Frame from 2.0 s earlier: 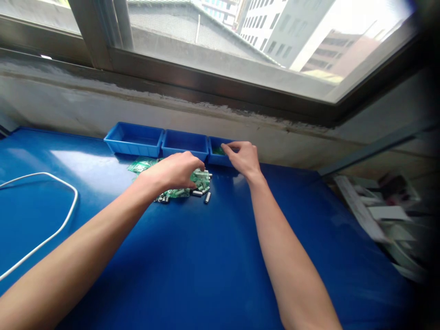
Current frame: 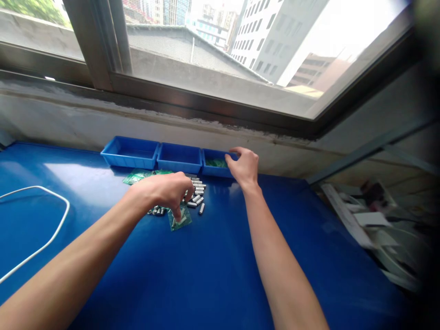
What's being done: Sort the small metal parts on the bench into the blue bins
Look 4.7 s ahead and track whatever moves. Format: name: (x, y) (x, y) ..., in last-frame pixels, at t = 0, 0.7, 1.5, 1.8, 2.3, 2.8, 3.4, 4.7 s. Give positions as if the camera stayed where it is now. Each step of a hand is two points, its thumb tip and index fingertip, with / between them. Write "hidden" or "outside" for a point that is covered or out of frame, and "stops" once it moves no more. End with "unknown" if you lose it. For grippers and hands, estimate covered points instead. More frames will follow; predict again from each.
small green plastic bag: (180, 218) (197, 169) (216, 146) (216, 162) hidden hidden hidden hidden
small green plastic bag: hidden hidden hidden (171, 179) (179, 157) (199, 158) (199, 161) (211, 161)
left hand: (178, 218)/(186, 202) (202, 175)/(190, 179) (184, 175)/(180, 169) (176, 183)/(178, 169) (178, 156)/(184, 150) (200, 155)/(197, 141) (199, 159)/(193, 156) (175, 171)/(184, 165)
right hand: (228, 155)/(229, 150) (203, 163)/(200, 168) (223, 145)/(226, 143) (225, 159)/(223, 158) (213, 157)/(211, 156) (207, 169)/(200, 162) (204, 158)/(204, 156) (214, 156)/(214, 154)

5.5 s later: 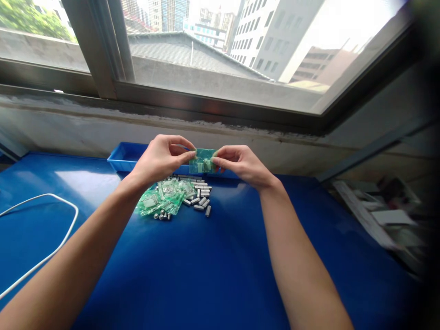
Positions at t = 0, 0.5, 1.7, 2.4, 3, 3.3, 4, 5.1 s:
small green plastic bag: (202, 162) (222, 162) hidden hidden hidden hidden hidden hidden
small green plastic bag: (184, 188) (187, 188) (209, 168) (224, 158) (215, 162) hidden hidden hidden
small green plastic bag: hidden hidden hidden hidden (181, 174) (191, 167) (203, 171) (216, 163)
left hand: (203, 156)/(196, 154) (185, 189)/(185, 181) (217, 164)/(204, 166) (186, 194)/(182, 180) (175, 181)/(186, 174) (190, 171)/(195, 166) (207, 168)/(203, 161) (161, 192)/(178, 179)
right hand: (211, 160)/(213, 163) (234, 153)/(236, 151) (217, 165)/(216, 167) (226, 157)/(230, 154) (219, 161)/(219, 157) (215, 159)/(217, 157) (207, 173)/(207, 173) (221, 158)/(221, 156)

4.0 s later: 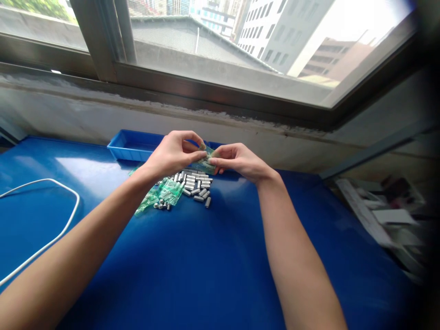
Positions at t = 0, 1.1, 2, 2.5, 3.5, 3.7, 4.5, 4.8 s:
small green plastic bag: (205, 161) (218, 155) hidden hidden hidden hidden hidden hidden
small green plastic bag: (171, 192) (171, 192) (174, 185) (193, 164) (223, 155) hidden hidden hidden
small metal nut: hidden hidden hidden (192, 203) (196, 203) (196, 206) (183, 166) (152, 138)
left hand: (209, 157)/(205, 151) (161, 181)/(179, 169) (174, 186)/(178, 179) (194, 163)/(186, 168) (190, 201)/(195, 202) (193, 204)/(197, 204) (184, 167)/(183, 163) (155, 137)/(152, 137)
right hand: (209, 162)/(209, 164) (223, 149)/(224, 147) (189, 183)/(189, 177) (195, 172)/(195, 172) (226, 144)/(227, 145) (215, 154)/(215, 155) (189, 171)/(185, 162) (183, 168)/(182, 165)

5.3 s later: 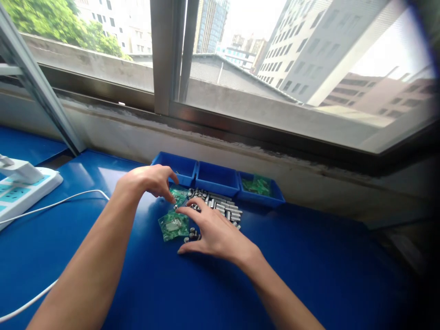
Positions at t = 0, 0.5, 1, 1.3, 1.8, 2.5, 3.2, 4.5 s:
small green plastic bag: (173, 225) (175, 222) (178, 221) (179, 209) (203, 208) (269, 187) (260, 185) hidden
small green plastic bag: hidden hidden hidden hidden hidden hidden (198, 208) (230, 202)
small green plastic bag: (179, 196) (179, 196) (179, 196) (179, 196) (179, 196) (179, 196) (182, 197) (206, 216)
left hand: (175, 205)/(177, 184) (175, 219)/(181, 189) (181, 213)/(181, 193) (182, 201)/(180, 194) (194, 192)/(188, 195) (226, 203)/(223, 199) (179, 198)/(186, 187) (231, 194)/(225, 196)
right hand: (180, 255)/(176, 211) (197, 223)/(199, 213) (191, 227)/(190, 227) (185, 219)/(193, 207) (210, 203)/(213, 206) (267, 197)/(269, 195) (207, 223)/(207, 207) (240, 208)/(246, 209)

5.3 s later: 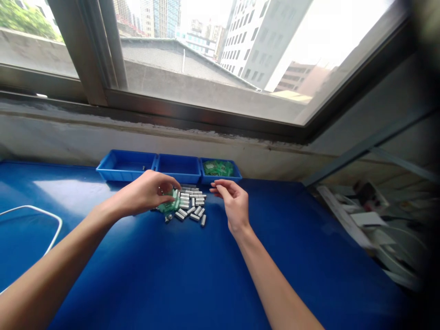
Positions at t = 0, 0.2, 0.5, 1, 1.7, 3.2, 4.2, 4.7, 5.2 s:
small green plastic bag: (169, 202) (185, 190) (191, 186) (221, 167) (215, 167) hidden hidden hidden hidden
small metal nut: (133, 210) (133, 210) (133, 210) (132, 210) (131, 210) (121, 160) hidden hidden hidden
small metal nut: hidden hidden hidden hidden hidden hidden (169, 196) (169, 192) (137, 158)
left hand: (176, 198)/(179, 191) (185, 186)/(181, 184) (187, 184)/(182, 182) (192, 193)/(189, 191) (130, 210)/(141, 204) (133, 160)/(131, 159) (169, 204)/(174, 199) (168, 193)/(168, 191) (140, 157)/(140, 155)
right hand: (217, 184)/(215, 183) (205, 188)/(203, 184) (195, 193)/(193, 195) (224, 173)/(226, 172) (174, 223)/(168, 219) (167, 219)/(166, 217) (170, 200)/(180, 195) (172, 198)/(178, 191) (162, 211)/(158, 208)

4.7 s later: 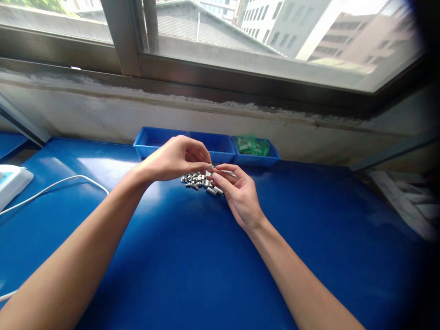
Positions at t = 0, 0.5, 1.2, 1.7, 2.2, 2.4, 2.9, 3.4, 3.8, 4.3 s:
small metal nut: (211, 169) (174, 133) hidden hidden hidden hidden hidden hidden hidden hidden
small metal nut: hidden hidden hidden hidden (201, 182) (209, 172) (209, 170) (174, 142) hidden hidden
left hand: (212, 169)/(209, 167) (179, 131)/(176, 130) (194, 165)/(192, 159) (195, 171)/(195, 165) (196, 170)/(195, 165) (198, 174)/(204, 169) (210, 171)/(205, 168) (177, 142)/(173, 142) (193, 159)/(191, 158) (197, 165)/(198, 163)
right hand: (215, 174)/(218, 169) (200, 188)/(194, 185) (199, 186)/(194, 186) (203, 184)/(197, 184) (204, 183)/(199, 182) (210, 175)/(214, 172) (212, 175)/(216, 170) (202, 186)/(198, 181) (204, 186)/(198, 186) (211, 175)/(214, 172)

